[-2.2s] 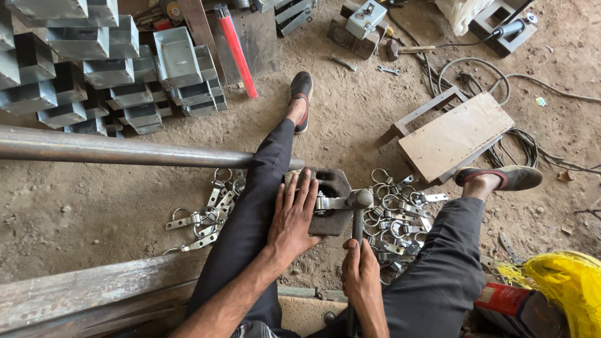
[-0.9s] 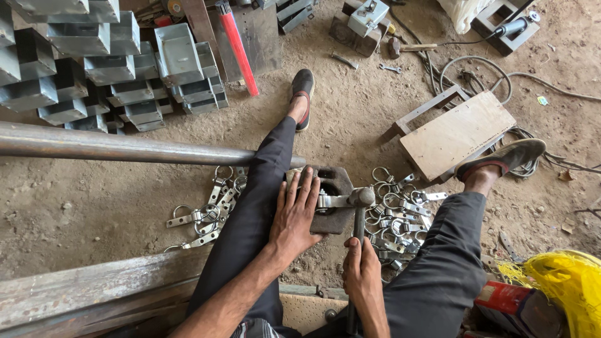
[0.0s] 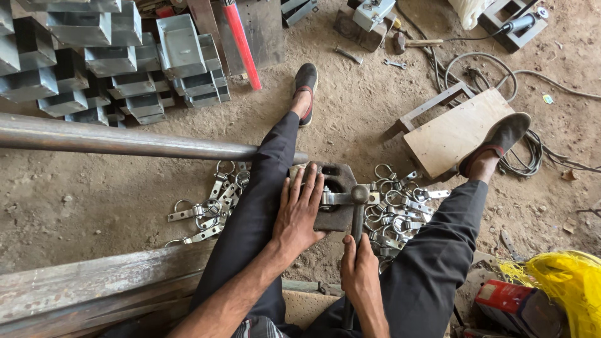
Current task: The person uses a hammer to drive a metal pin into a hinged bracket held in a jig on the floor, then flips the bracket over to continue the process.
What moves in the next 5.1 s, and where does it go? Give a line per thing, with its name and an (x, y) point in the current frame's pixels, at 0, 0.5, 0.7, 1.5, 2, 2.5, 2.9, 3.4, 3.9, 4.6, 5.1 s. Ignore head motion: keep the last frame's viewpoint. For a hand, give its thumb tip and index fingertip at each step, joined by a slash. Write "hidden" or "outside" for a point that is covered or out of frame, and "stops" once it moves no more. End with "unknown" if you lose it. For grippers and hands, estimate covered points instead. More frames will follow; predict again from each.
steel hammer: (358, 215) (361, 215) (361, 212) (363, 211) (370, 213) stops
left hand: (324, 237)/(319, 172) (327, 236)/(319, 172) (325, 235)/(318, 171) (327, 236)/(319, 169) (325, 238)/(318, 170) (325, 238)/(320, 171) (324, 240)/(319, 172) (322, 239)/(319, 172) (341, 242)/(324, 173) (335, 227)/(317, 179) (334, 218)/(324, 177)
right hand: (349, 237)/(347, 247) (353, 237)/(349, 243) (352, 233)/(350, 244) (357, 231)/(347, 241) (360, 234)/(356, 243) stops

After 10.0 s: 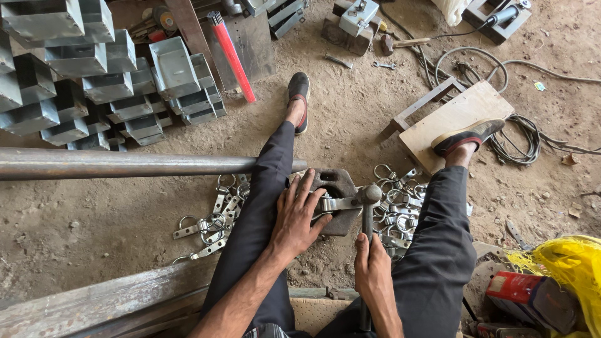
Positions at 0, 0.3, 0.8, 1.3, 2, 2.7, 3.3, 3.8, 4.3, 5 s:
steel hammer: (367, 215) (367, 215) (367, 215) (367, 215) (367, 214) (357, 213) (353, 217) (331, 211) (333, 219) (329, 221)
silver hinged bracket with ring: (337, 204) (337, 204) (337, 204) (337, 203) (330, 199) (316, 199) (313, 203) (308, 203) (305, 205) (305, 207)
left hand: (330, 217)/(323, 190) (330, 217)/(323, 189) (330, 217)/(323, 189) (330, 217)/(322, 189) (324, 215)/(316, 191) (315, 209)/(299, 183) (311, 212)/(293, 174) (311, 211)/(292, 173) (314, 212)/(291, 172) (316, 214)/(293, 173)
right hand: (363, 234)/(358, 249) (363, 234)/(358, 249) (362, 233)/(358, 248) (362, 233)/(358, 248) (362, 236)/(353, 247) (355, 247)/(344, 252) (352, 248)/(342, 254) (338, 242)/(332, 248) (335, 248)/(336, 252) (332, 244)/(344, 241)

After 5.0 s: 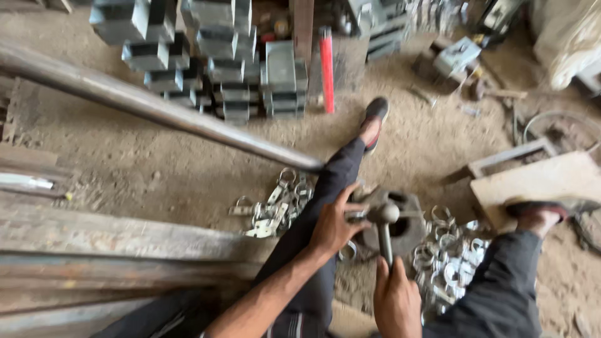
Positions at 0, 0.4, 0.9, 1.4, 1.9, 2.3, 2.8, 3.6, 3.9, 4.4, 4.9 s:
steel hammer: (384, 235) (430, 238) (422, 258) (428, 261) (428, 256) (489, 239) (436, 224) (426, 242) (434, 238) (416, 234) (417, 231)
silver hinged bracket with ring: (363, 215) (377, 209) (374, 200) (375, 200) (388, 213) (383, 214) (388, 215) stops
left hand: (372, 224)/(360, 180) (371, 219)/(360, 176) (361, 200)/(359, 195) (359, 218)/(358, 186) (372, 234)/(369, 196) (368, 232)/(366, 197) (345, 215)/(362, 199) (378, 227)/(377, 191) (381, 226)/(380, 190) (383, 227)/(385, 191) (390, 245)/(379, 187)
right hand: (383, 257)/(394, 259) (411, 263)/(404, 266) (422, 274)/(402, 280) (423, 277)/(404, 282) (418, 269)/(404, 282) (465, 257)/(452, 267) (426, 246)/(415, 257) (417, 259)/(408, 274) (428, 257)/(412, 270) (408, 252)/(404, 258) (408, 248)/(402, 261)

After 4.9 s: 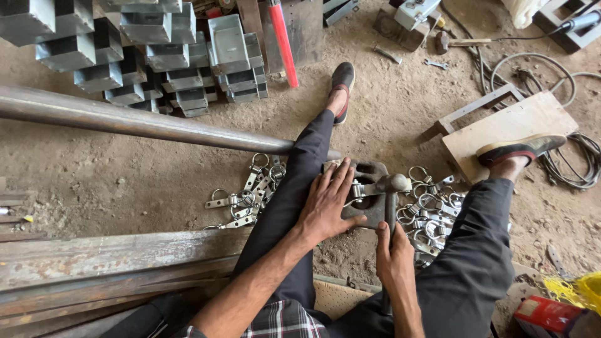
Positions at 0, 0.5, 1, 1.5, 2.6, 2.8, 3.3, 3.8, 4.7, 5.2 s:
left hand: (366, 222)/(349, 166) (362, 212)/(349, 166) (359, 206)/(351, 167) (359, 206)/(352, 167) (359, 204)/(351, 173) (355, 203)/(350, 195) (356, 209)/(352, 201) (354, 206)/(357, 194) (357, 190)/(356, 184) (360, 208)/(360, 201)

